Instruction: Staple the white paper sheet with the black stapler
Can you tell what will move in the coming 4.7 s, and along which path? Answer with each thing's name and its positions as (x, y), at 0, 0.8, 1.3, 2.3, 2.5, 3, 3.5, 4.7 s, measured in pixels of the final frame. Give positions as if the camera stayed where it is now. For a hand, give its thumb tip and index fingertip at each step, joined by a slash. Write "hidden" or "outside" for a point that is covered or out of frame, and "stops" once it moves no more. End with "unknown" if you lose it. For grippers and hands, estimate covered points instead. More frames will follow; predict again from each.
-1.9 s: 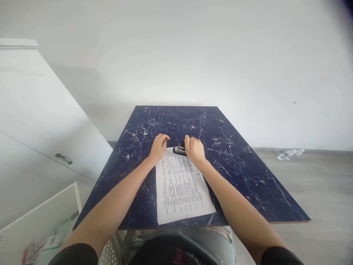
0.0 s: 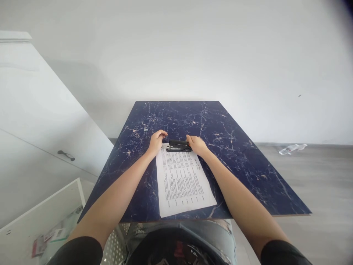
black stapler: (179, 146) (180, 142) (175, 137) (184, 139) (179, 147) stops
silver staple strip: hidden hidden hidden (158, 129) (157, 129) (167, 131) (177, 138) (212, 128)
left hand: (162, 138)/(168, 136) (163, 132)/(167, 132) (161, 129)/(168, 129) (157, 127)/(157, 128) (156, 127)/(155, 127) (167, 131)/(164, 127) (177, 140)/(174, 137) (149, 130)/(151, 129)
right hand: (187, 135)/(188, 145) (182, 145)/(181, 141) (180, 142)/(173, 141) (185, 143)/(182, 138) (181, 151)/(179, 146) (179, 143)/(179, 133) (180, 141)/(175, 142) (211, 128)/(209, 128)

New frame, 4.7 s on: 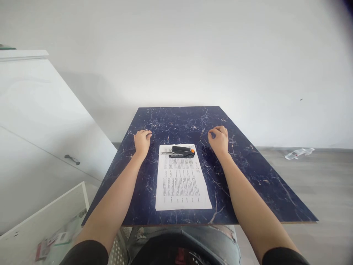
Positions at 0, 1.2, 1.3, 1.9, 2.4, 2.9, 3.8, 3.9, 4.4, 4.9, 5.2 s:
silver staple strip: (211, 133) (219, 136) stops
left hand: (151, 135)/(153, 134) (171, 147)/(171, 143) (171, 147)/(172, 145) (172, 149)/(174, 146) (172, 149)/(174, 148) (164, 144)/(166, 138) (177, 149)/(174, 143) (177, 149)/(176, 144) (176, 147)/(173, 142) (158, 141)/(155, 147) (158, 141)/(155, 147)
right hand: (211, 133)/(209, 133) (186, 151)/(183, 144) (186, 151)/(183, 144) (186, 150)/(184, 145) (186, 150)/(183, 144) (189, 156)/(186, 142) (194, 155)/(191, 143) (194, 155)/(191, 143) (193, 155)/(190, 145) (202, 135)/(203, 140) (202, 134)/(202, 140)

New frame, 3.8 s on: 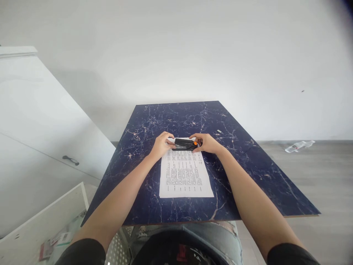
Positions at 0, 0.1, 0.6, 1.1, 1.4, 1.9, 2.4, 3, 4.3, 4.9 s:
black stapler: (185, 144) (185, 144) (186, 144) (185, 145) (185, 145) (184, 145) (238, 146) stops
white printed paper sheet: (185, 169) (185, 169) (185, 169) (185, 169) (185, 169) (185, 169) (237, 170) stops
left hand: (176, 146)/(173, 140) (176, 146)/(175, 141) (175, 144)/(171, 139) (157, 139)/(153, 144) stops
right hand: (194, 152)/(190, 140) (193, 152)/(190, 139) (193, 152)/(189, 142) (201, 130)/(203, 136) (201, 130)/(202, 136) (186, 151)/(185, 145) (238, 153)/(238, 146) (176, 140)/(182, 148) (165, 153)/(170, 155) (166, 153)/(170, 155)

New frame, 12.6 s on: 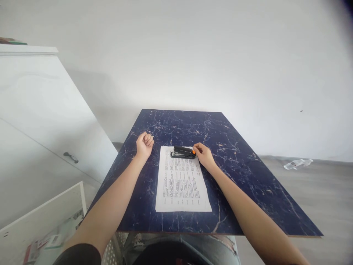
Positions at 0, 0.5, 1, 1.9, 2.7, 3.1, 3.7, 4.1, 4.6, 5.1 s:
black stapler: (183, 152) (183, 152) (183, 153) (183, 152) (185, 151) (184, 148) (192, 147) (185, 155) stops
silver staple strip: hidden hidden hidden hidden hidden hidden (155, 144) (156, 144) (156, 143) (165, 145)
left hand: (147, 132)/(144, 140) (143, 132)/(141, 140) (143, 132)/(141, 140) (145, 132)/(142, 140) (150, 131)/(154, 133) (161, 139)/(174, 138) (151, 137)/(154, 135) (150, 137)/(154, 135) (152, 136)/(156, 137) (158, 135)/(167, 133)
right hand: (196, 148)/(195, 150) (193, 146)/(195, 152) (201, 155)/(195, 152) (198, 156)/(195, 154) (187, 154)/(187, 148) (193, 156)/(186, 153) (194, 151)/(195, 147) (187, 159)/(188, 155) (187, 159)/(188, 154) (187, 154)/(189, 147)

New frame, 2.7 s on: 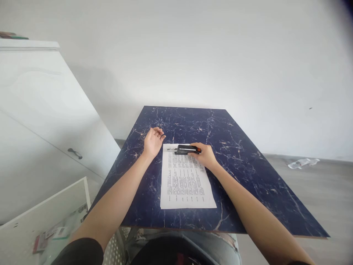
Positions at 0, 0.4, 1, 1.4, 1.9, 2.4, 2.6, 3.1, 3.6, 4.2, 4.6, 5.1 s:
black stapler: (188, 149) (186, 146) (195, 145) (188, 153) stops
silver staple strip: (154, 133) (154, 133) (154, 133) (154, 133) (154, 133) (154, 133) (154, 133) (154, 133) (154, 133) (158, 135) (160, 135) (163, 136)
silver staple strip: hidden hidden (157, 141) (158, 141) (159, 141) (167, 142) (179, 149) (180, 156) (240, 140) (229, 140) stops
left hand: (152, 128)/(156, 130) (163, 136)/(177, 136) (153, 134)/(156, 133) (152, 134)/(156, 133) (154, 133)/(158, 134) (160, 132)/(170, 130) (172, 134)/(187, 135) (180, 139)/(191, 141) (155, 135)/(156, 131) (155, 139)/(161, 138) (158, 139)/(162, 139) (162, 136)/(164, 134)
right hand: (190, 152)/(190, 146) (196, 154)/(189, 151) (196, 149)/(198, 145) (190, 157)/(191, 153) (190, 157)/(191, 152) (190, 152)/(192, 145) (184, 158)/(181, 152) (185, 159)/(179, 156) (238, 139)/(241, 140) (231, 140)/(232, 141) stops

